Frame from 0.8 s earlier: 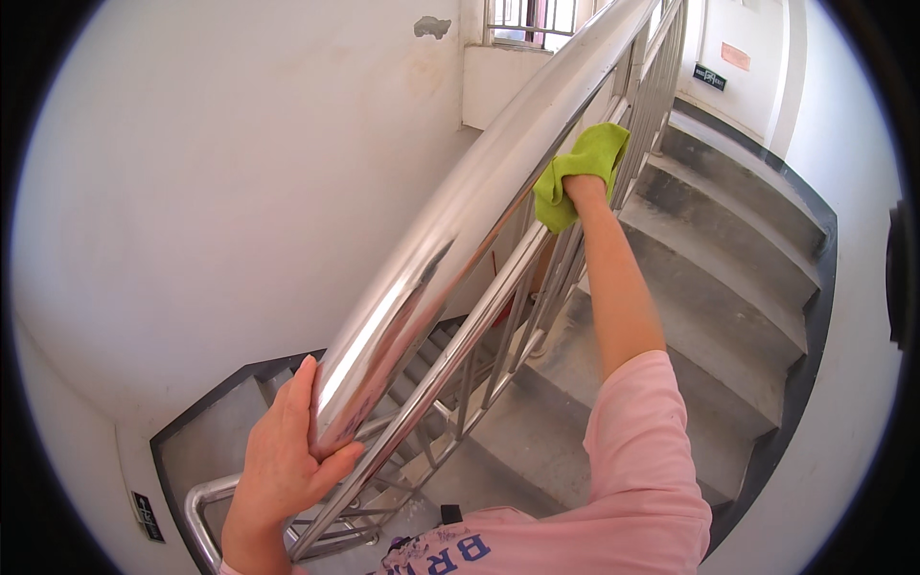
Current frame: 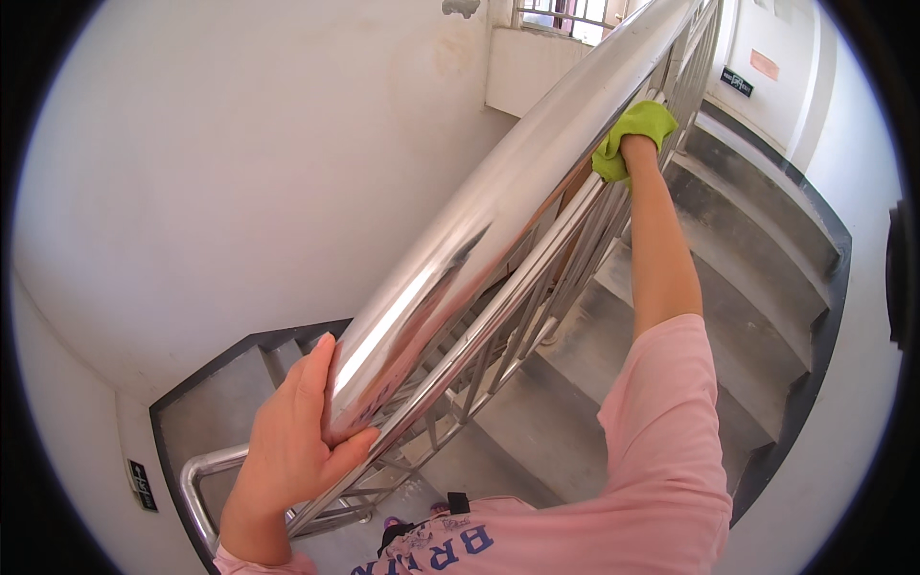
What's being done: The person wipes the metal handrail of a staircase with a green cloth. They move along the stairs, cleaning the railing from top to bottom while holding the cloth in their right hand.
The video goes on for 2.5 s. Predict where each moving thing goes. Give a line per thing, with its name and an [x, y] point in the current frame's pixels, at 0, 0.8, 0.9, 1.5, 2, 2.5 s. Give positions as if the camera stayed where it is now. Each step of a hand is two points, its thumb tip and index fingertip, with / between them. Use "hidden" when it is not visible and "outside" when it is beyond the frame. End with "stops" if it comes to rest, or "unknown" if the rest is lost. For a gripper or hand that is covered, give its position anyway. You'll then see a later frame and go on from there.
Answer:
green cloth: [635, 134] [569, 260] [579, 276] [573, 271] [575, 313] [534, 285]
left hand: [367, 436]/[326, 335] [374, 432]/[334, 331] [370, 432]/[329, 330] [383, 432]/[344, 331] [386, 423]/[344, 325] [389, 431]/[347, 328]
right hand: [620, 110]/[619, 114] [586, 246]/[586, 242] [587, 258]/[585, 249] [577, 241]/[561, 238] [521, 312]/[537, 280] [471, 264]/[493, 213]

